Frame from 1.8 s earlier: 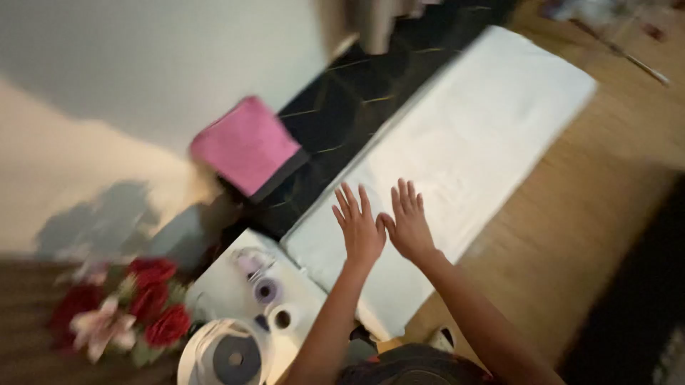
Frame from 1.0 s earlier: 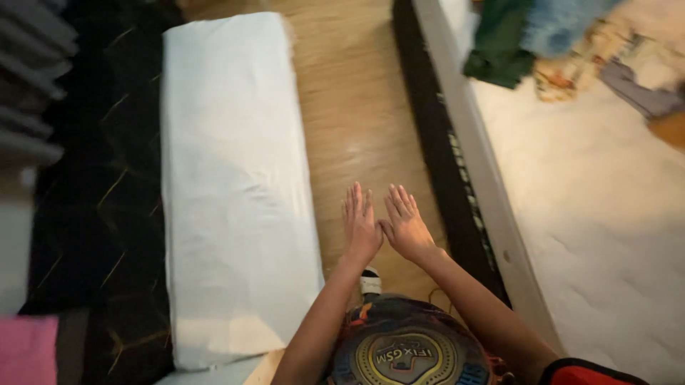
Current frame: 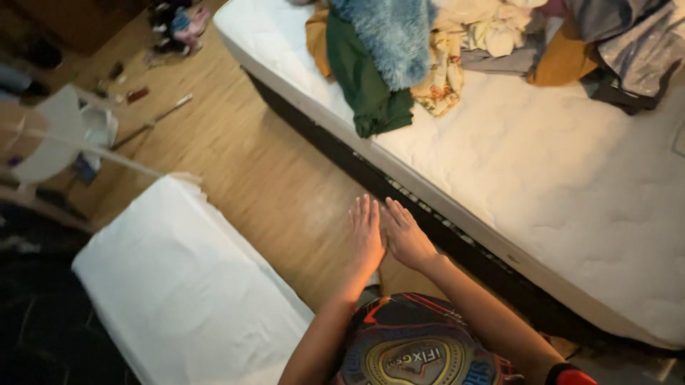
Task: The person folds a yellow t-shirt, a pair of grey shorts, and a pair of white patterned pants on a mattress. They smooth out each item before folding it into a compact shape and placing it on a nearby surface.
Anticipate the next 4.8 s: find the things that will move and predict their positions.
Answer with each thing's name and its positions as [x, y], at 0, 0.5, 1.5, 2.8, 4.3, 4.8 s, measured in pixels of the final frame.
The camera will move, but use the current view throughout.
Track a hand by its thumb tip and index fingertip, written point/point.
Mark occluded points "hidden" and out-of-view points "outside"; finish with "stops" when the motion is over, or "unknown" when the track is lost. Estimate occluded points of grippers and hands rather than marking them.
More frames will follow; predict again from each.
yellow t-shirt: hidden hidden outside [503, 70] [494, 171] [514, 188]
left hand: [382, 233]/[375, 202] [394, 203]/[406, 168] [451, 84]/[452, 51] [483, 33]/[488, 13] [369, 163]/[377, 151] [390, 101]/[396, 89]
right hand: [385, 233]/[381, 206] [412, 204]/[414, 177] outside [570, 46]/[582, 32] [508, 273]/[511, 280] [638, 255]/[633, 246]

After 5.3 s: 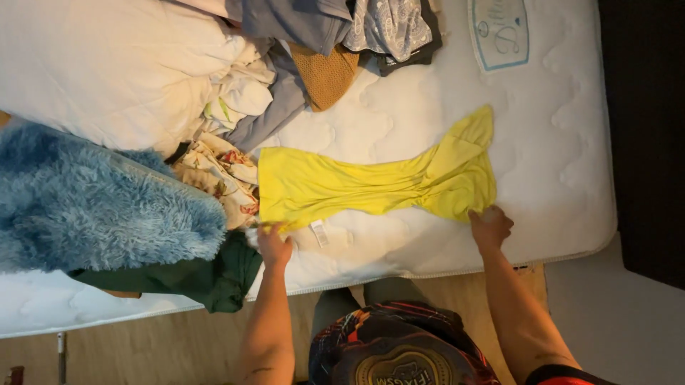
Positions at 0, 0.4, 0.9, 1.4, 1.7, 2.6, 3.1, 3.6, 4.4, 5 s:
yellow t-shirt: [383, 184] [376, 186] [375, 123] [417, 110] [410, 168] [394, 189] [396, 156] [397, 142] [395, 154] [386, 87]
left hand: [292, 235]/[283, 222] [280, 240]/[276, 232] [190, 143]/[185, 141] [223, 187]/[218, 181] [276, 241]/[278, 236] [266, 277]/[267, 268] [272, 201]/[265, 201] [282, 205]/[262, 183] [276, 225]/[253, 203] [189, 113]/[154, 82]
right hand: [468, 211]/[491, 206] [456, 206]/[465, 198] [557, 71]/[557, 64] [663, 128]/[657, 128] [569, 197]/[576, 189] [502, 257]/[509, 266] [512, 181]/[518, 180] [499, 197]/[514, 178] [494, 206]/[508, 184] [584, 48]/[606, 24]

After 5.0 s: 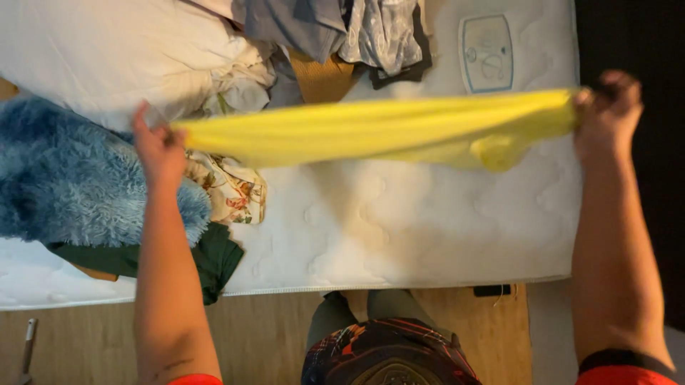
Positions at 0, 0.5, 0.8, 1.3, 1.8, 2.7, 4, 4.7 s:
yellow t-shirt: [380, 128] [400, 111] [400, 146] [405, 165] [406, 165] [388, 158] [398, 199] [418, 204]
left hand: [179, 136]/[145, 104] [174, 170]/[137, 135] [262, 211]/[249, 184] [280, 226]/[263, 202] [280, 226]/[266, 202] [278, 126]/[275, 110] [266, 227]/[261, 228] [291, 228]/[288, 225]

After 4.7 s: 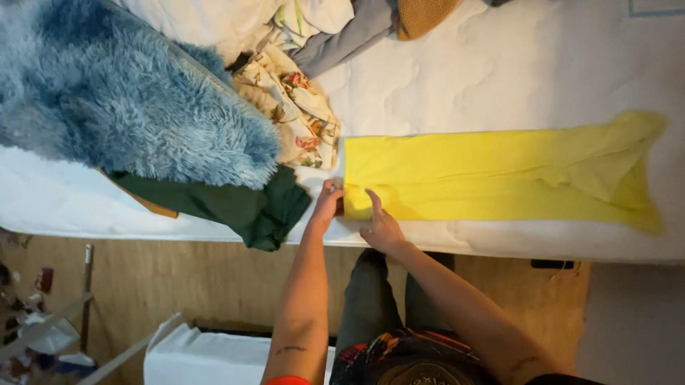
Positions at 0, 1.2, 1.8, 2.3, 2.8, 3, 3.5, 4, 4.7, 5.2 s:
yellow t-shirt: [498, 174] [449, 162] [444, 160] [438, 156] [451, 157] [455, 158] [440, 158] [430, 178] [437, 173] [444, 185]
left hand: [342, 190]/[339, 186] [320, 164]/[327, 154] [362, 155]/[372, 139] [339, 141]/[334, 126] [333, 151]/[325, 144] [334, 153]/[330, 143] [324, 168]/[319, 162] [375, 150]/[368, 143] [496, 134]/[487, 131] [414, 196]/[383, 186]
right hand: [363, 232]/[368, 193] [351, 226]/[357, 224] [377, 213]/[382, 209] [390, 213]/[392, 213] [408, 212]/[412, 217] [374, 222]/[396, 213] [357, 232]/[360, 225] [409, 223]/[411, 219] [481, 223]/[482, 221] [492, 237]/[497, 228]

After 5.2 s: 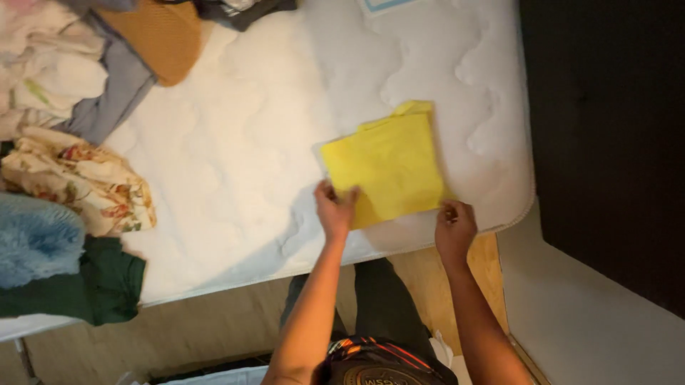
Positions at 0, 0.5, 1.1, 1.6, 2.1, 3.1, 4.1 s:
yellow t-shirt: [385, 169] [391, 166] [361, 177] [355, 176] [355, 170] [357, 179] [332, 226]
left hand: [357, 186]/[327, 181] [386, 221]/[384, 202] [337, 251]/[338, 235] [324, 203]/[318, 202] [326, 197]/[325, 200] [317, 194]/[311, 197] [295, 257]/[283, 229]
right hand: [440, 211]/[442, 202] [415, 157]/[397, 158] [428, 189]/[414, 189] [392, 171]/[404, 167] [396, 164]/[402, 163] [405, 173]/[411, 170] [382, 224]/[370, 184]

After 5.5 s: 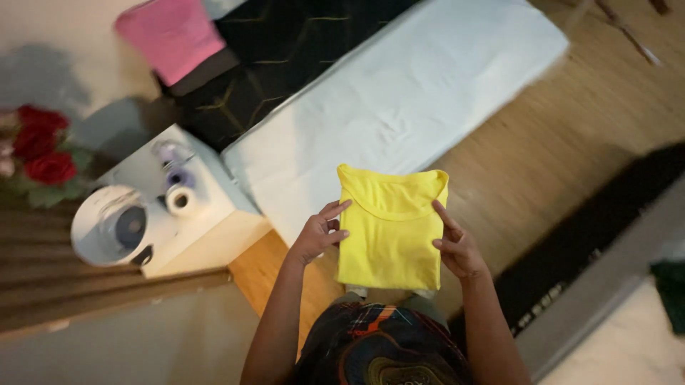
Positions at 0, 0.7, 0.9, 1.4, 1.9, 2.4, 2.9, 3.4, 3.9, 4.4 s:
yellow t-shirt: [392, 230] [293, 182] [288, 173] [254, 153] [202, 61] [172, 7] [179, 9] [168, 40] stops
left hand: [351, 236]/[349, 201] [273, 214]/[255, 188] [269, 209]/[250, 185] [237, 185]/[221, 160] [200, 100]/[184, 74] [169, 43]/[150, 16] [181, 53]/[161, 31] [254, 75]/[246, 55] [292, 149]/[293, 133] [353, 208]/[364, 190]
right hand: [432, 248]/[436, 205] [346, 174]/[329, 141] [338, 164]/[319, 133] [308, 147]/[292, 122] [252, 67]/[238, 41] [229, 6]/outside [254, 15]/outside [274, 154]/[269, 142] [303, 165]/[309, 149] [362, 227]/[363, 225]

